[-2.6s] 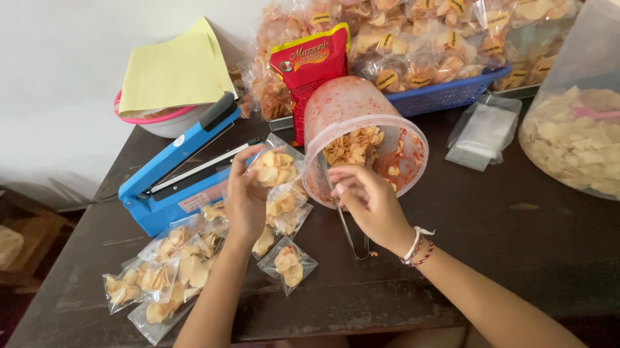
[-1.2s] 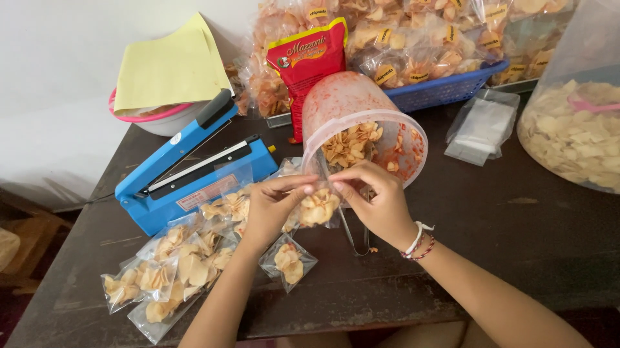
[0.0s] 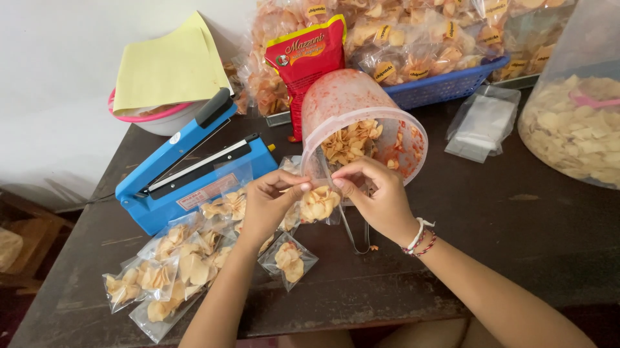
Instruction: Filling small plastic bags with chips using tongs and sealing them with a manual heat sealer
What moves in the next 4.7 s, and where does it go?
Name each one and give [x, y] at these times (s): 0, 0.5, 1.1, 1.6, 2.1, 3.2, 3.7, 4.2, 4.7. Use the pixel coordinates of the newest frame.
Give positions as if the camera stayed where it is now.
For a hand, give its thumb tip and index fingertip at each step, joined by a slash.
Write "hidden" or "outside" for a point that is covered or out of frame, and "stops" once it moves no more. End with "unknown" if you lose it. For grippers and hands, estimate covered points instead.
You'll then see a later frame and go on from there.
small clear bag filled with chips: [319, 202] [318, 204] [320, 199] [322, 195] [245, 147] [247, 158] [245, 159] stops
left hand: [313, 186]/[308, 178] [313, 185]/[307, 183] [315, 185]/[311, 174] [327, 212]/[317, 162] [247, 161]/[226, 149] [240, 164]/[223, 170] [238, 166]/[221, 173] [232, 167]/[217, 175] [230, 166]/[216, 177]
right hand: [335, 177]/[334, 174] [334, 179]/[333, 175] [335, 177]/[333, 174] [340, 172]/[338, 170] [341, 176]/[339, 160] [246, 131]/[229, 123] [235, 126]/[237, 130] [229, 130]/[237, 122] [230, 130]/[233, 116]

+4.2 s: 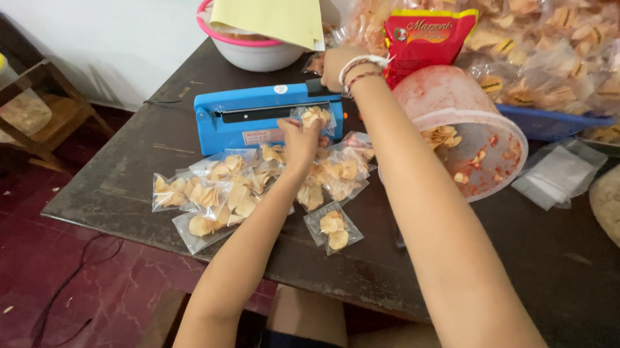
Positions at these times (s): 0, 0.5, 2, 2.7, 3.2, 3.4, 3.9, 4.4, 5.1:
small clear bag filled with chips: [314, 119] [315, 119] [314, 118] [316, 118] [333, 106] [360, 121] [372, 164] [364, 156] hidden
left hand: [318, 120]/[299, 123] [316, 118]/[298, 124] [316, 115]/[299, 123] [319, 114]/[299, 122] [337, 119]/[317, 116] [367, 135]/[342, 130] [386, 135]/[386, 137] [363, 128]/[359, 130] [353, 124]/[356, 116]
right hand: [325, 83]/[334, 78] [324, 84]/[330, 72] [329, 80]/[332, 76] [329, 85]/[330, 84] [377, 94]/[365, 66] [379, 112]/[377, 90] [388, 144]/[391, 142] outside [550, 165]/[544, 164]

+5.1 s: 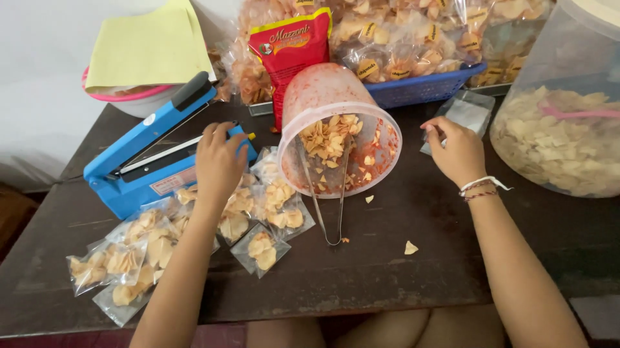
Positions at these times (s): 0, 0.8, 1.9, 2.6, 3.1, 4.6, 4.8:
small empty clear plastic bag: hidden hidden hidden [445, 135] [449, 130] [333, 185] [332, 188]
left hand: [244, 145]/[243, 137] [254, 120]/[248, 123] [273, 143]/[268, 140] [265, 161]/[263, 161] [271, 165]/[270, 166] [318, 189]/[323, 185] [321, 194]/[319, 187]
right hand: [428, 128]/[424, 128] [428, 134]/[427, 135] [446, 145]/[448, 157] [432, 161]/[434, 153] [437, 131]/[439, 132] [340, 195]/[346, 176] [338, 199]/[346, 179]

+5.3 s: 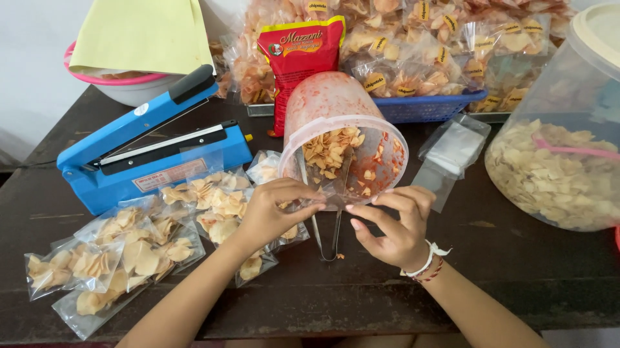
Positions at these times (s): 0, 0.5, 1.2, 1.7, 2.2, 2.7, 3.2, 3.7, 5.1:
metal tongs: [326, 205] [326, 205] [326, 205] [326, 205] [326, 205] [326, 205] [326, 205] [373, 182] [375, 160]
small empty clear plastic bag: [335, 201] [333, 199] [330, 211] [322, 215] [332, 231] [315, 220] [264, 170] [271, 171] [272, 179]
left hand: [323, 207]/[325, 198] [314, 211]/[318, 200] [314, 225]/[320, 216] [315, 224]/[319, 213] [320, 259]/[331, 209] [309, 247]/[316, 210] [264, 198]/[268, 166] [271, 195]/[278, 168] [275, 200]/[283, 177]
right hand: [352, 219]/[352, 211] [357, 212]/[354, 201] [346, 214]/[344, 211] [334, 229]/[321, 213] [335, 253]/[328, 249] [339, 241]/[326, 234] [335, 230]/[309, 229] [360, 185]/[382, 165] [371, 165]/[394, 162]

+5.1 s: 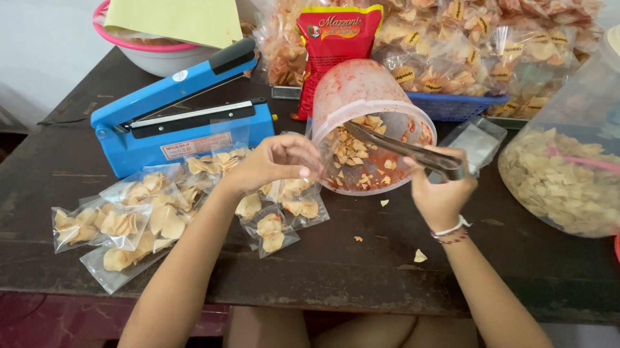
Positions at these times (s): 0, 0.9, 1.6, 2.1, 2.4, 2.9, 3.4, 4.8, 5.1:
metal tongs: [405, 149] [413, 172] [406, 160] [469, 181] [567, 166] [549, 126] [429, 136] [294, 117] [321, 77]
small empty clear plastic bag: [312, 155] [316, 159] [322, 170] [326, 182] [330, 190] [326, 195] [330, 212] [328, 212] [328, 206]
large pale chip: hidden hidden hidden [360, 153] [367, 177] [359, 191] [364, 210] [333, 202] [332, 185]
left hand: [314, 175]/[321, 155] [310, 177]/[320, 153] [313, 194]/[325, 170] [312, 200]/[325, 187] [311, 210]/[330, 195] [305, 215]/[326, 201] [307, 225]/[329, 213] [317, 223]/[317, 214] [325, 204]/[340, 197]
right hand: [404, 152]/[427, 151] [396, 170]/[421, 158] [400, 159]/[418, 157] [473, 197]/[488, 173] [570, 172]/[563, 136] [550, 146]/[549, 95] [436, 163]/[419, 133] [319, 112]/[294, 100] [311, 90]/[289, 15]

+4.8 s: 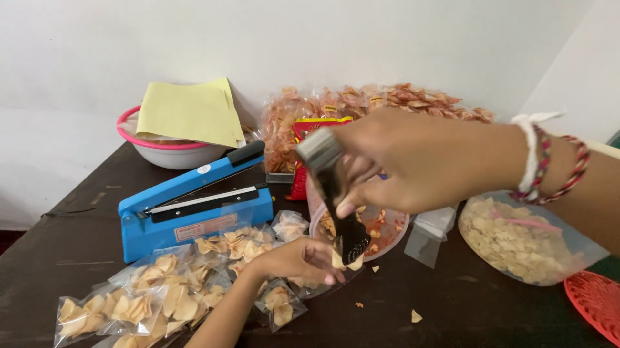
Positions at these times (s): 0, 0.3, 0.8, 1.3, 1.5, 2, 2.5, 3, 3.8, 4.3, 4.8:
metal tongs: [336, 198] [351, 176] [390, 137] [433, 222] [441, 285] outside outside outside [462, 253] [452, 277] [447, 275]
small empty clear plastic bag: [339, 273] [337, 268] [330, 259] [332, 254] [331, 257] [323, 254] [335, 258] [337, 263] [340, 264] [337, 267] [337, 269]
large pale chip: [347, 261] [346, 246] [338, 231] outside outside outside outside outside [364, 233] [366, 239] [361, 239]
left hand: [332, 282]/[330, 276] [335, 266]/[346, 260] [336, 253]/[343, 249] [326, 234]/[335, 235] [329, 238]/[338, 239] [327, 247]/[328, 246] [338, 262]/[341, 261] [341, 267]/[344, 265] [346, 267]/[349, 263] [346, 274]/[349, 260] [348, 274]/[348, 267]
right hand: [353, 194]/[336, 188] [350, 183]/[330, 145] [394, 137]/[396, 123] [443, 231]/[443, 207] [450, 299]/[444, 265] outside outside outside [479, 289]/[469, 240] [460, 309]/[426, 258] [476, 299]/[426, 255]

